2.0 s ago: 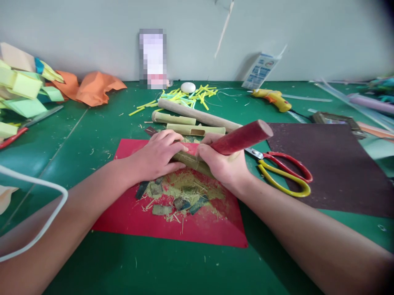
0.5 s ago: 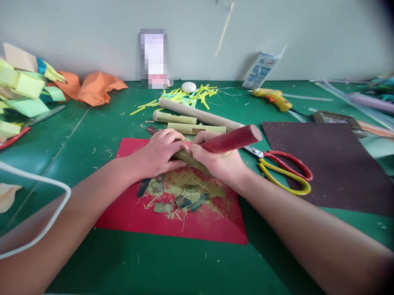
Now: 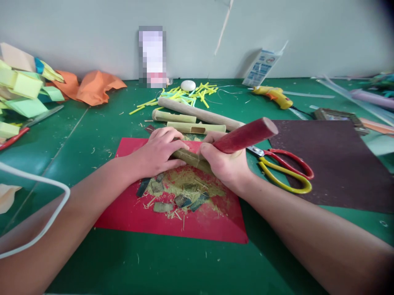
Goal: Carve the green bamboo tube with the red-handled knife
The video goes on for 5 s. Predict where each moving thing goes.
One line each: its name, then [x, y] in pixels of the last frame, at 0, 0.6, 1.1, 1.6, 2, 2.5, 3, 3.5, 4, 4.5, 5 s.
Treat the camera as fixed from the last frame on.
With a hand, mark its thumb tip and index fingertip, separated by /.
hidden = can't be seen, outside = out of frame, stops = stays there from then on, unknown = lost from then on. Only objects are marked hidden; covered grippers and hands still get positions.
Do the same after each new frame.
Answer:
red-handled carving knife: [239, 138] [234, 138] [233, 138] [235, 137] [235, 138] [236, 133] [231, 138] [223, 143] [238, 139] [220, 140] [229, 140]
right hand: [202, 147]/[207, 156] [197, 145]/[200, 152] [197, 144]/[199, 152] [196, 144]/[199, 151] [198, 144]/[201, 151] [201, 143]/[206, 151] [191, 142]/[195, 149] [186, 147]/[194, 153] [196, 144]/[200, 152] [181, 145]/[190, 147] [193, 148]/[203, 154]

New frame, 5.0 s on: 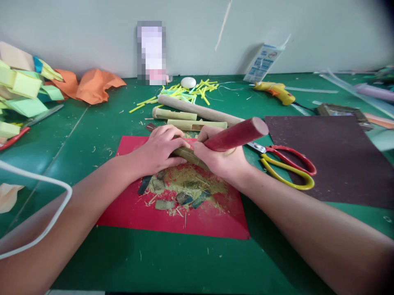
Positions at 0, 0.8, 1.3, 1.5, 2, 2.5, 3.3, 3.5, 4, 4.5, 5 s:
red-handled carving knife: [231, 137] [223, 135] [220, 136] [221, 135] [225, 137] [234, 133] [222, 136] [223, 136] [221, 143] [236, 134] [224, 136]
right hand: [194, 145]/[205, 152] [183, 142]/[191, 145] [181, 144]/[188, 144] [181, 143]/[189, 143] [187, 143]/[197, 149] [200, 142]/[211, 150] [181, 143]/[189, 145] [184, 139]/[187, 145] [184, 143]/[190, 149] [200, 142]/[208, 152] [184, 141]/[190, 146]

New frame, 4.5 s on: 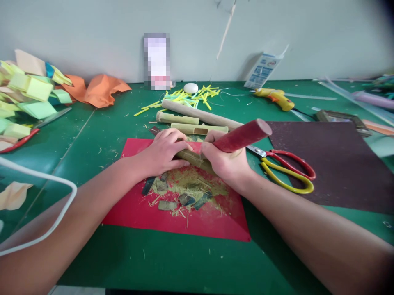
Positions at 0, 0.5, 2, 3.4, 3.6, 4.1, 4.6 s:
red-handled carving knife: [236, 139] [225, 140] [223, 142] [234, 141] [224, 141] [221, 141] [221, 146]
right hand: [203, 146]/[210, 156] [188, 144]/[193, 149] [186, 145]/[191, 149] [193, 142]/[198, 149] [187, 145]/[192, 148] [186, 145]/[191, 148] [188, 148]/[192, 154]

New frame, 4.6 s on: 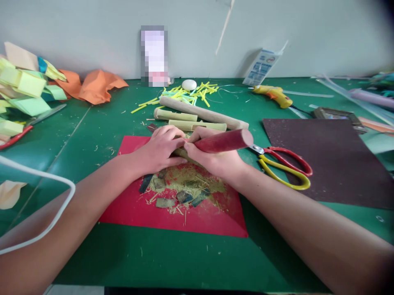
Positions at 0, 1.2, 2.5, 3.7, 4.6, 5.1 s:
red-handled carving knife: [219, 143] [221, 136] [233, 136] [236, 137] [235, 138] [238, 137]
right hand: [186, 145]/[190, 151] [184, 142]/[193, 146] [195, 142]/[201, 152] [196, 140]/[204, 149] [196, 140]/[205, 150] [200, 141]/[207, 152]

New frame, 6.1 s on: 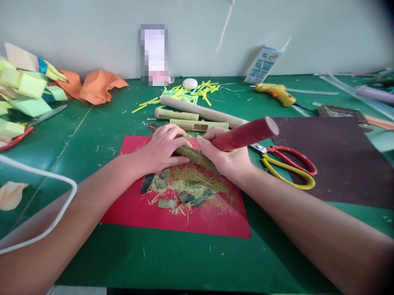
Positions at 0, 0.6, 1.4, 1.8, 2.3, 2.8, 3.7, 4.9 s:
red-handled carving knife: [240, 137] [240, 137] [240, 137] [236, 141] [238, 140] [231, 139] [230, 143] [240, 136]
right hand: [198, 140]/[205, 150] [200, 140]/[207, 149] [198, 139]/[205, 148] [197, 142]/[206, 152] [197, 140]/[203, 148] [190, 143]/[196, 146] [191, 143]/[200, 151] [201, 142]/[211, 152]

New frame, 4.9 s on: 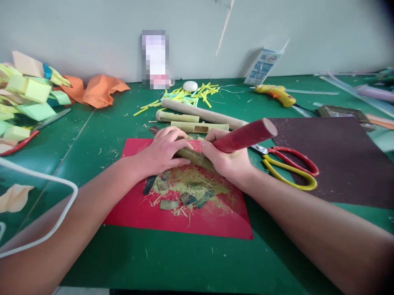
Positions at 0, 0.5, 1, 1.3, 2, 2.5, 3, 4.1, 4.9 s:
red-handled carving knife: [239, 138] [244, 135] [239, 138] [241, 133] [243, 133] [231, 138] [236, 136] [149, 110] [174, 141]
left hand: [190, 161]/[190, 150] [190, 161]/[193, 150] [190, 161]/[191, 150] [190, 161]/[192, 150] [190, 161]/[192, 150] [191, 162]/[191, 148] [190, 162]/[190, 150] [161, 119]/[161, 103] [180, 143]/[184, 135]
right hand: [201, 144]/[212, 153] [205, 141]/[215, 151] [200, 142]/[208, 151] [204, 142]/[213, 152] [204, 140]/[209, 151] [192, 143]/[197, 147] [202, 143]/[213, 153] [186, 152]/[206, 141] [211, 162]/[202, 153]

